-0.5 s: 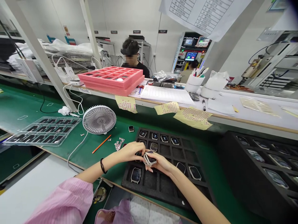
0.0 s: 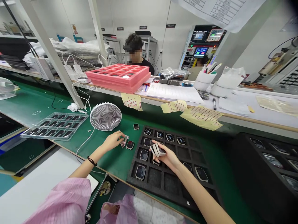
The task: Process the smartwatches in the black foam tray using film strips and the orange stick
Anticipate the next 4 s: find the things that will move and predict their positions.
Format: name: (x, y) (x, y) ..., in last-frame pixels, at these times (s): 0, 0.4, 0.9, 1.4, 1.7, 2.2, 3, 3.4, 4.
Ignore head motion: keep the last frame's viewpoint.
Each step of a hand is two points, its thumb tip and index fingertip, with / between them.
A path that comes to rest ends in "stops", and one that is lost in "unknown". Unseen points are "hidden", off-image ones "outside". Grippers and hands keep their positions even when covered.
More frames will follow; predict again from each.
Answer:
stack of silver smartwatches: (157, 150) (157, 150) (157, 151) (157, 153) (156, 154) (153, 155) (157, 147) (164, 145) (165, 145)
left hand: (126, 138)/(126, 139) (124, 140)/(122, 140) (153, 153)/(154, 153) (153, 153)/(154, 155) (154, 156)/(153, 153) (145, 148)/(142, 144) (135, 135)/(136, 136) (161, 141)/(160, 140) (163, 142)/(161, 142)
right hand: (157, 143)/(151, 139) (157, 144)/(150, 140) (156, 145)/(149, 146) (155, 146)/(152, 151) (154, 147)/(150, 153) (153, 147)/(147, 145) (158, 143)/(156, 134) (164, 142)/(166, 133) (166, 143)/(167, 133)

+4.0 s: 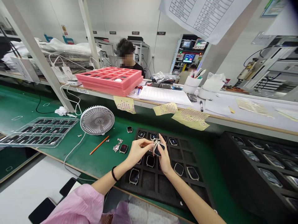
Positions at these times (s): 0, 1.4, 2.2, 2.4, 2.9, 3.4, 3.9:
stack of silver smartwatches: (158, 147) (162, 142) (163, 146) (162, 145) (169, 140) stops
silver smartwatch: hidden hidden hidden hidden (154, 138) (155, 140) (156, 144)
left hand: (156, 144)/(154, 145) (158, 146)/(164, 139) (165, 152)/(167, 141) (165, 152)/(167, 141) (164, 143)/(160, 133) (157, 136)/(159, 135) (158, 142)/(159, 139)
right hand: (159, 145)/(160, 135) (157, 142)/(161, 132) (161, 148)/(159, 142) (161, 147)/(159, 142) (165, 139)/(164, 136) stops

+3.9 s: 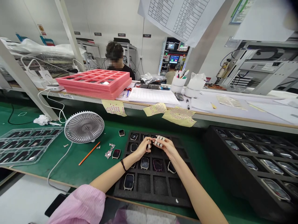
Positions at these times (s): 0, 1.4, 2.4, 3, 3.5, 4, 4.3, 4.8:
stack of silver smartwatches: (160, 141) (162, 140) (162, 140) (162, 140) (166, 137) (174, 145) (177, 152) hidden
silver smartwatch: (149, 146) (151, 148) (150, 147) (150, 147) (156, 148) (162, 149) (170, 149) (167, 144)
left hand: (151, 143)/(152, 140) (153, 146)/(156, 144) (152, 144)/(154, 142) (152, 144)/(154, 141) (157, 147)/(161, 146) (163, 152)/(168, 144) (174, 157)/(182, 145) (173, 151)/(173, 141)
right hand: (156, 139)/(157, 137) (159, 137)/(159, 135) (159, 138)/(159, 136) (159, 138)/(159, 136) (163, 135)/(164, 132) (171, 143)/(171, 141) (173, 149)/(171, 146) (178, 144)/(178, 143)

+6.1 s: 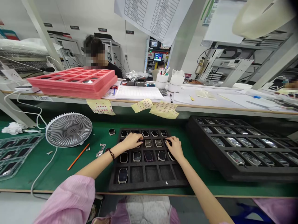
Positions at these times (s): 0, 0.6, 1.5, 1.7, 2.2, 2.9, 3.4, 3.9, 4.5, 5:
silver smartwatch: (139, 141) (134, 141) (125, 140) (124, 147) (124, 158) (123, 159) (125, 158) (125, 155) (124, 155) (124, 158)
left hand: (143, 143)/(143, 141) (133, 146)/(135, 136) (127, 145)/(128, 138) (126, 151)/(127, 145) (121, 162)/(130, 155) (120, 163)/(128, 159) (125, 164)/(129, 156) (119, 159)/(129, 152) (123, 161)/(131, 152) (120, 163)/(127, 160)

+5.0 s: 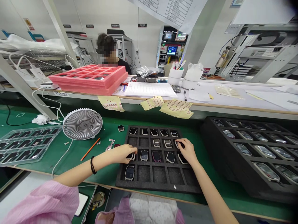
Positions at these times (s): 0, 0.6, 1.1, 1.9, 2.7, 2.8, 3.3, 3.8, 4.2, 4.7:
silver smartwatch: (131, 156) (131, 155) (143, 154) (139, 152) (144, 155) (144, 155) (146, 149) (146, 155) (146, 157) (145, 159)
left hand: (127, 159)/(135, 157) (128, 159)/(134, 154) (142, 159)/(147, 154) (143, 159)/(144, 150) (143, 150)/(146, 149) (142, 150)/(146, 149) (145, 143)/(147, 141) (142, 159)/(150, 152) (142, 158)/(153, 149) (144, 162)/(154, 155)
right hand: (178, 143)/(174, 142) (178, 143)/(174, 142) (178, 143)/(175, 141) (164, 155)/(158, 149) (144, 164)/(147, 151) (146, 162)/(148, 151) (146, 158)/(151, 145) (157, 160)/(157, 149) (156, 160)/(154, 151) (148, 158)/(150, 146)

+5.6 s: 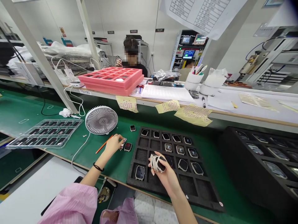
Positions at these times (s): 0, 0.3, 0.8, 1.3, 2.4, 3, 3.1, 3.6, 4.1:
silver smartwatch: (157, 164) (156, 162) (157, 163) (155, 168) (151, 175) (154, 170) (155, 170) (155, 166) (155, 163)
left hand: (124, 140)/(123, 141) (122, 148)/(121, 148) (121, 149)/(121, 149) (144, 167)/(146, 168) (148, 175)/(147, 164) (157, 174)/(162, 166) (159, 177)/(162, 162) (120, 148)/(121, 147) (137, 152)/(139, 154)
right hand: (160, 158)/(154, 152) (161, 157)/(155, 150) (162, 158)/(155, 149) (160, 160)/(150, 152) (151, 170)/(150, 156) (155, 162)/(156, 152) (155, 161)/(156, 152) (158, 160)/(156, 152) (159, 159)/(157, 149)

